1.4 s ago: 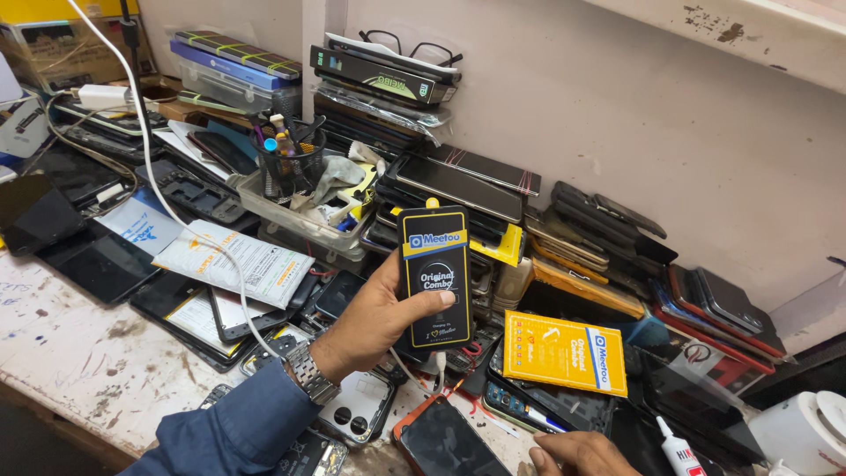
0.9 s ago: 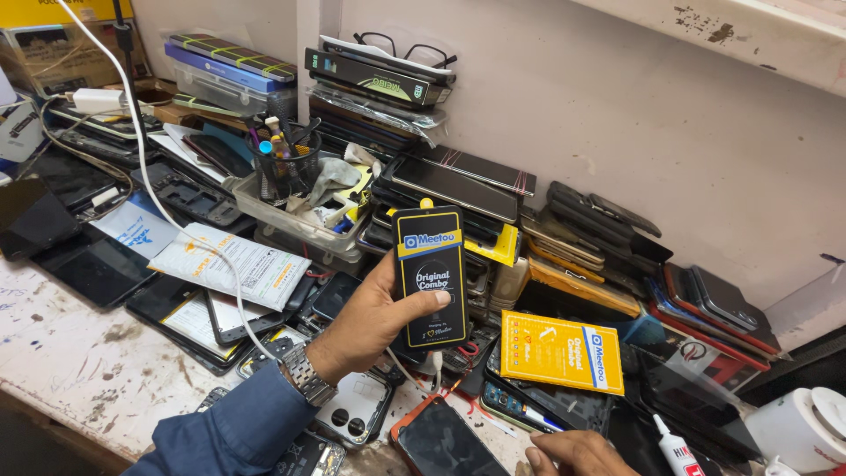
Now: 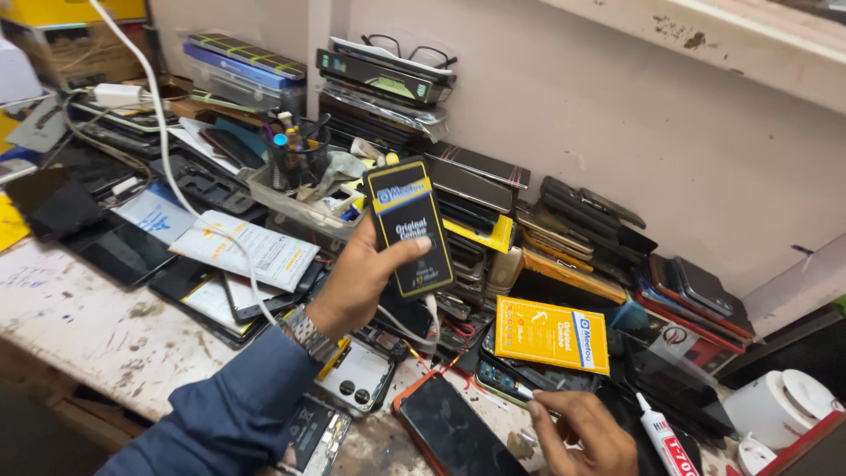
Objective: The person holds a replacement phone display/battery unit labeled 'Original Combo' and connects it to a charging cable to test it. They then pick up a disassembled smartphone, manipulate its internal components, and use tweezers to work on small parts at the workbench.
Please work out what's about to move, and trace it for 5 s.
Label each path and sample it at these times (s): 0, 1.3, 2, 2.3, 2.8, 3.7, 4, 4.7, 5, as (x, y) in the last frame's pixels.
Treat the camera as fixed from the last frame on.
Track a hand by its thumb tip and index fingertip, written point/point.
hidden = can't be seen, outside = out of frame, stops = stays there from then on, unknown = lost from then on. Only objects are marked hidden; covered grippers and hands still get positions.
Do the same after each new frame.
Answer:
Meetoo replacement display with yellow backing: (408, 227) (78, 195) (222, 351) (440, 442) outside hidden hidden hidden hidden
disassembled Samsung smartphone body: (408, 230) (80, 198) (222, 354) (440, 445) outside outside outside outside outside
white charging cable: (205, 222) (211, 170) (239, 278) (239, 278) (239, 278) (239, 278) (239, 278) hidden hidden
left hand: (422, 245)/(421, 210) (104, 198)/(74, 175) (240, 370)/(239, 321) (455, 460)/(469, 430) outside outside outside outside outside
right hand: (535, 410)/(539, 398) (180, 281)/(205, 286) (285, 393)/(291, 356) outside outside outside outside outside outside

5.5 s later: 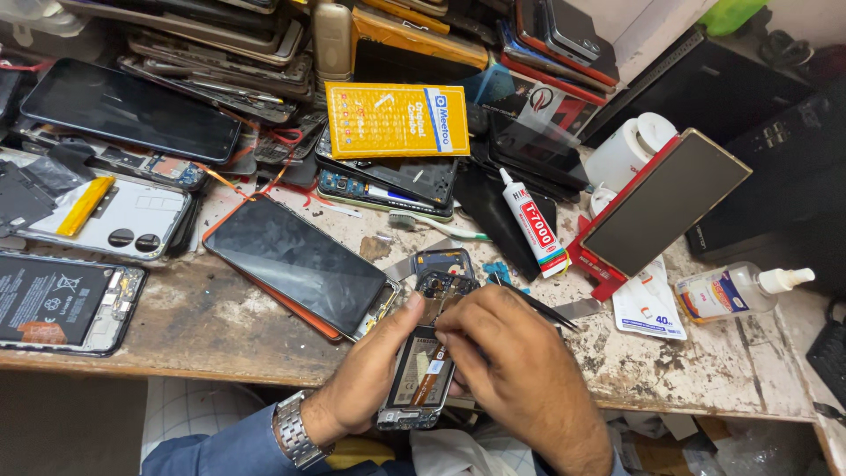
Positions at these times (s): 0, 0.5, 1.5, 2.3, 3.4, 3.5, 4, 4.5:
disassembled Samsung smartphone body: (423, 352) (423, 356) (424, 351) (426, 356) (411, 327) (409, 327) (397, 346) (388, 354)
left hand: (409, 297)/(461, 325) (412, 300)/(461, 332) (401, 293)/(460, 324) (422, 310)/(462, 335) (386, 285)/(453, 297) (384, 293)/(448, 290) (386, 361)/(417, 300) (384, 380)/(404, 303)
right hand: (446, 344)/(450, 325) (452, 368)/(440, 328) (459, 343)/(462, 328) (458, 343)/(467, 334) (467, 401)/(476, 390) (459, 397)/(468, 388) (446, 379)/(454, 373) (436, 387)/(443, 372)

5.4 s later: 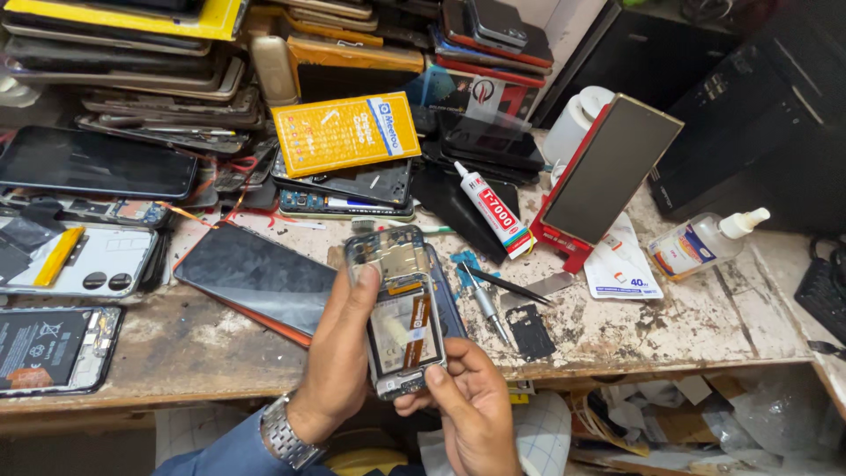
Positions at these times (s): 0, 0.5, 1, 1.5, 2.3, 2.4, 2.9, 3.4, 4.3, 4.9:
disassembled Samsung smartphone body: (397, 312) (393, 284) (372, 334) (374, 351) (377, 361) (376, 361) (378, 363) (383, 361) (378, 380) (348, 409)
left hand: (360, 269)/(393, 244) (424, 303)/(371, 208) (390, 320)/(401, 255) (398, 336)/(416, 269) (400, 349)/(423, 283) (401, 348)/(421, 283) (401, 353)/(425, 283) (407, 352)/(431, 283) (355, 418)/(394, 343) (375, 407)/(408, 336)
right hand: (435, 369)/(433, 346) (369, 382)/(395, 345) (453, 300)/(454, 276) (449, 288)/(443, 277) (461, 297)/(450, 288) (460, 300)/(448, 287) (462, 298)/(452, 287) (469, 301)/(456, 290) (430, 363)/(434, 349) (427, 375)/(429, 344)

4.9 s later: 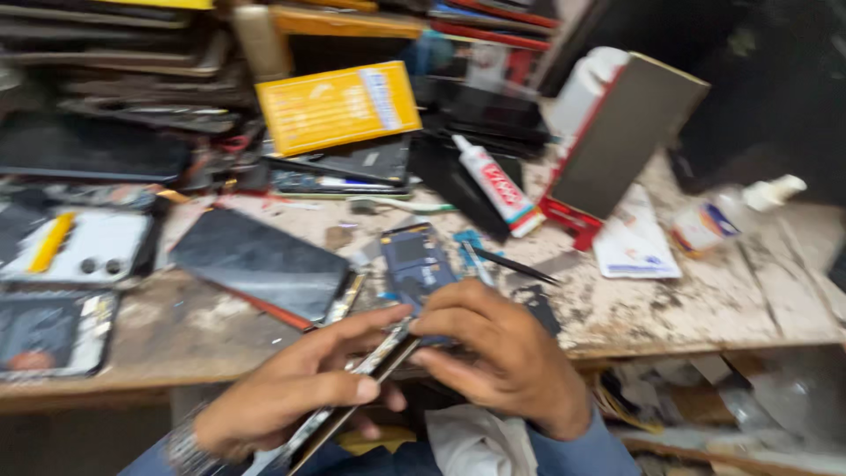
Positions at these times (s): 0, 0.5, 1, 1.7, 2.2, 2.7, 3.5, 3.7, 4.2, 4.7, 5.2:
Meetoo replacement display with yellow backing: (354, 399) (351, 396) (365, 389) (373, 375) (419, 334) (442, 290) (417, 242) (420, 239) (394, 227) hidden hidden
disassembled Samsung smartphone body: (341, 394) (341, 383) (343, 365) (331, 345) (357, 330) (390, 306) (386, 290) (391, 287) (362, 255) (372, 261) (358, 260)
left hand: (368, 391)/(405, 319) (362, 376)/(403, 305) (359, 360)/(395, 289) (345, 340)/(368, 251) (382, 358)/(388, 243) (409, 310)/(382, 212) (382, 274)/(352, 205) (388, 282)/(344, 206) (405, 280)/(280, 176) (392, 277)/(287, 172) (386, 268)/(273, 165)
right hand: (422, 359)/(422, 327) (419, 348)/(421, 329) (444, 340)/(430, 326) (465, 348)/(451, 333) (462, 303)/(456, 290) (459, 283)/(453, 252) (430, 338)/(432, 278) (432, 338)/(439, 271) (388, 330)/(418, 240) (415, 318)/(420, 256) (388, 344)/(410, 247)

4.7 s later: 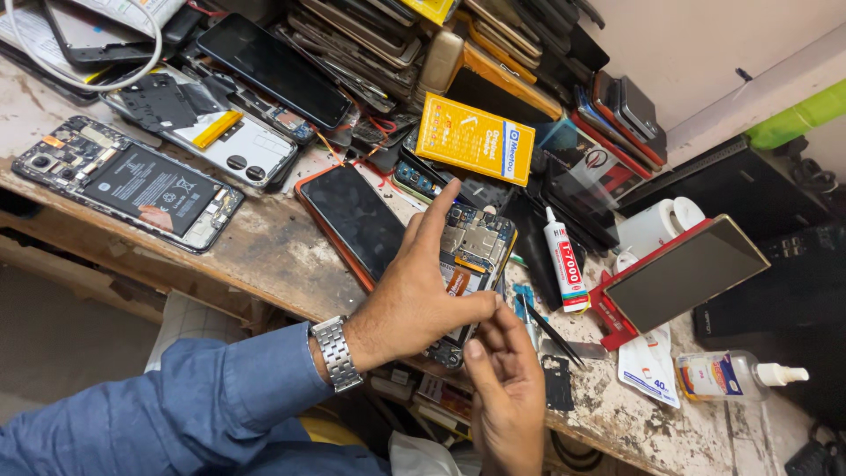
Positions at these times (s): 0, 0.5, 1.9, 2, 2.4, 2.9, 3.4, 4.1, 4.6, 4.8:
Meetoo replacement display with yellow backing: hidden hidden (473, 263) (470, 261) (474, 257) (470, 265) (453, 274) (508, 207) (471, 128) (466, 134)
disassembled Samsung smartphone body: (465, 280) (464, 275) (445, 270) (443, 265) (437, 261) (435, 250) (419, 220) (362, 164) (344, 230) (344, 235)
left hand: (489, 301)/(444, 180) (494, 292)/(447, 172) (474, 276)/(428, 179) (474, 270)/(423, 166) (469, 263)/(421, 161) (467, 254)/(419, 152) (454, 218)/(402, 123) (397, 166)/(329, 72) (371, 227)/(329, 137) (368, 232)/(331, 140)
right hand: (471, 344)/(492, 295) (451, 354)/(497, 284) (428, 348)/(462, 297) (429, 348)/(457, 297) (430, 343)/(456, 300) (438, 337)/(449, 315) (436, 339)/(445, 312) (511, 261)/(517, 236) (508, 128)/(507, 94) (504, 137)/(504, 118)

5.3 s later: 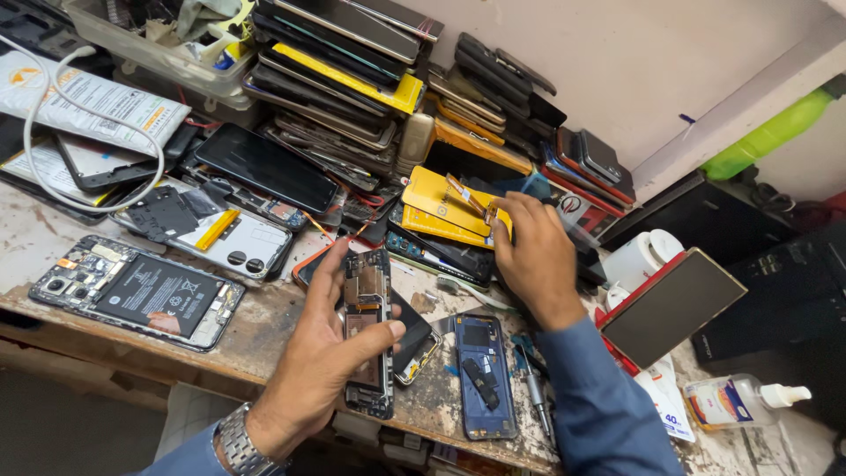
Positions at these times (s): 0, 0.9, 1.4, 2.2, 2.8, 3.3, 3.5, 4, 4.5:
disassembled Samsung smartphone body: (369, 333) (434, 372) (432, 377) (437, 382) (441, 368) (445, 355) (430, 351) (371, 341) (396, 352)
left hand: (394, 324)/(351, 236) (447, 384)/(416, 281) (428, 386)/(423, 306) (433, 393)/(431, 309) (455, 397)/(437, 306) (468, 397)/(445, 297) (432, 394)/(421, 303) (367, 321)/(393, 295) (372, 319)/(436, 332)
right hand: (496, 221)/(498, 203) (439, 437)/(449, 385) (435, 441)/(442, 394) (445, 445)/(445, 397) (436, 440)/(450, 390) (415, 433)/(445, 390) (410, 445)/(433, 399) (572, 444)/(572, 430) (581, 437)/(582, 422)

